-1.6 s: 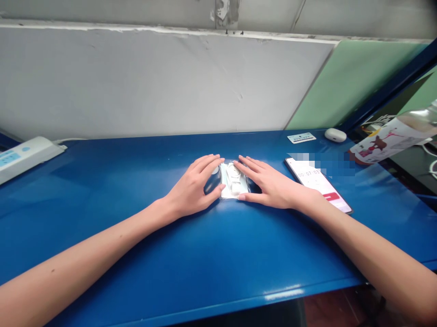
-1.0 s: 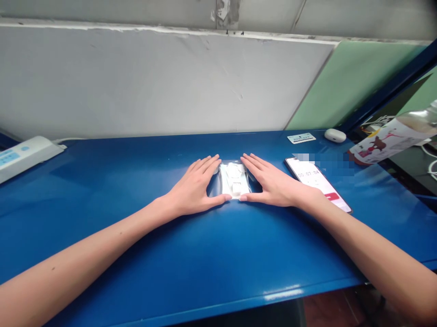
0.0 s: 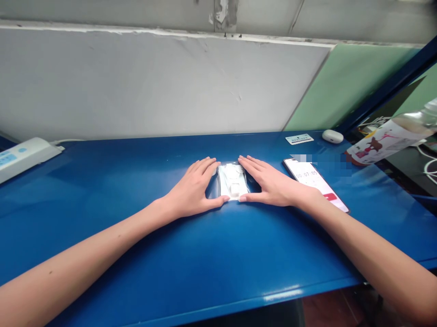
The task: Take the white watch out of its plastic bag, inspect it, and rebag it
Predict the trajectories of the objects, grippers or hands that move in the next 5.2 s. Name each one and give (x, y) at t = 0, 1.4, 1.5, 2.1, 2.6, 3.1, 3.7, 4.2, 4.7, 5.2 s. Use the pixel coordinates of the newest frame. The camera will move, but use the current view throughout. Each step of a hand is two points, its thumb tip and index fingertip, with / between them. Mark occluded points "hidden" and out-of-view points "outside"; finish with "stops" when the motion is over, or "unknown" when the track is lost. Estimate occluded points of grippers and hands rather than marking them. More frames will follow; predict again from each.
left hand: (228, 199)/(221, 165) (226, 193)/(221, 165) (226, 193)/(220, 165) (226, 193)/(218, 163) (227, 194)/(218, 164) (225, 186)/(219, 167) (224, 191)/(216, 155) (224, 192)/(215, 160) (225, 191)/(215, 166) (227, 191)/(220, 165)
right hand: (239, 202)/(238, 161) (247, 193)/(241, 162) (247, 194)/(241, 163) (246, 194)/(241, 163) (246, 193)/(241, 163) (249, 178)/(240, 169) (247, 174)/(242, 161) (242, 187)/(240, 163) (243, 188)/(242, 161) (238, 185)/(242, 161)

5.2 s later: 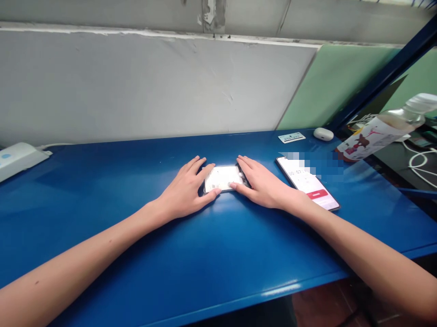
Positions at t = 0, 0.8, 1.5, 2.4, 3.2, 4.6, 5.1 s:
right hand: (231, 185)/(235, 161) (231, 188)/(233, 163) (237, 176)/(228, 164) (241, 171)/(225, 166) (238, 179)/(231, 174) (247, 178)/(242, 173) (237, 183)/(232, 171)

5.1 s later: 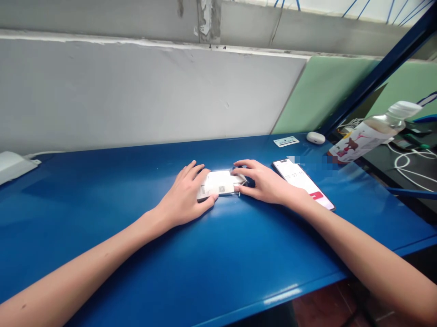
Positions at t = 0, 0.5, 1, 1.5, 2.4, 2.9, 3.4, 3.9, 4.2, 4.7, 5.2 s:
clear plastic bag with white label: (220, 183) (220, 183) (218, 183) (219, 182) (201, 179) stops
white wristwatch: (239, 177) (239, 176) (239, 174) (239, 159) (224, 159) (217, 154) (211, 160) (215, 164) (214, 167) stops
left hand: (215, 196)/(210, 174) (215, 196)/(209, 173) (215, 194)/(209, 174) (214, 194)/(205, 168) (212, 175)/(219, 170) (230, 171)/(236, 181) (225, 176)/(237, 181) (225, 178)/(240, 185) (224, 181)/(238, 189) (222, 182)/(237, 189) (223, 184)/(237, 192)
right hand: (236, 188)/(230, 176) (237, 188)/(231, 174) (243, 179)/(239, 175) (256, 161)/(246, 156) (217, 163)/(224, 159) (207, 146)/(215, 165) (200, 144)/(199, 161) (212, 130)/(192, 147) (205, 143)/(189, 150) (206, 144)/(186, 152) (205, 144)/(185, 153)

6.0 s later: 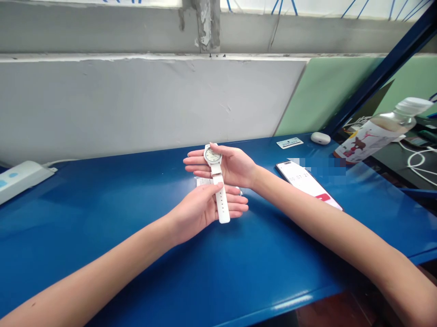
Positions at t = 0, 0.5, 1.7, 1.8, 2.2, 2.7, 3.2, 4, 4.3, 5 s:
white wristwatch: (215, 168) (216, 167) (216, 167) (216, 167) (217, 166) (216, 167) (216, 167) (217, 164) (218, 166) (227, 153)
left hand: (224, 184)/(240, 193) (224, 183)/(238, 191) (224, 182)/(238, 190) (223, 183)/(238, 192) (223, 181)/(236, 188) (223, 184)/(236, 190) (224, 184)/(235, 187) (222, 176)/(234, 180) (226, 180)/(239, 185) (253, 217)/(266, 208)
right hand: (208, 148)/(191, 155) (210, 144)/(189, 151) (208, 146)/(189, 153) (208, 146)/(189, 153) (210, 143)/(191, 153) (211, 142)/(191, 153) (211, 141)/(188, 151) (210, 135)/(205, 144) (203, 147)/(191, 154) (224, 124)/(208, 132)

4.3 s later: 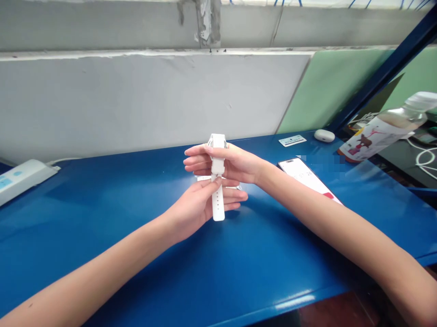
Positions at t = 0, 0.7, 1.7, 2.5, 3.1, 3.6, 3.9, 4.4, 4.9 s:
clear plastic bag with white label: (206, 179) (206, 179) (206, 179) (206, 179) (206, 179) (206, 179) (206, 179) (206, 179) (222, 186)
white wristwatch: (218, 164) (227, 152) (214, 162) (216, 165) (218, 165) (214, 162) (208, 151) (228, 181) (249, 176)
left hand: (226, 179)/(239, 184) (253, 217)/(267, 208) (227, 173)/(236, 182) (222, 175)/(232, 183) (224, 176)/(235, 183) (223, 173)/(235, 183) (216, 170)/(218, 169) (223, 191)/(223, 172) (223, 196)/(223, 175)
right hand: (202, 146)/(190, 153) (224, 122)/(207, 130) (203, 135)/(191, 147) (207, 129)/(191, 146) (208, 131)/(193, 143) (210, 128)/(197, 138) (217, 127)/(207, 127) (240, 187)/(230, 177) (257, 180)/(252, 176)

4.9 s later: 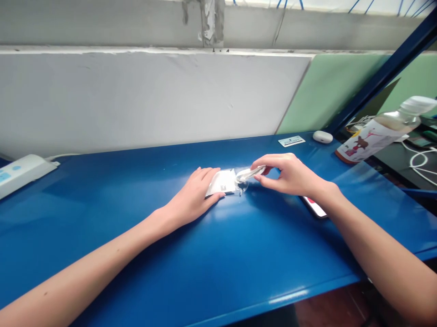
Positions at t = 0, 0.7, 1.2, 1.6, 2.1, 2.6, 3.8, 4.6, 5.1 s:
white wristwatch: (249, 174) (240, 179) hidden hidden hidden hidden hidden hidden hidden
right hand: (257, 178)/(252, 174) (244, 185)/(235, 177) (240, 184)/(233, 182) (243, 191)/(238, 183) (242, 201)/(234, 182) (240, 189)/(233, 179) (235, 199)/(225, 183) (229, 196)/(230, 193) (243, 178)/(230, 171)

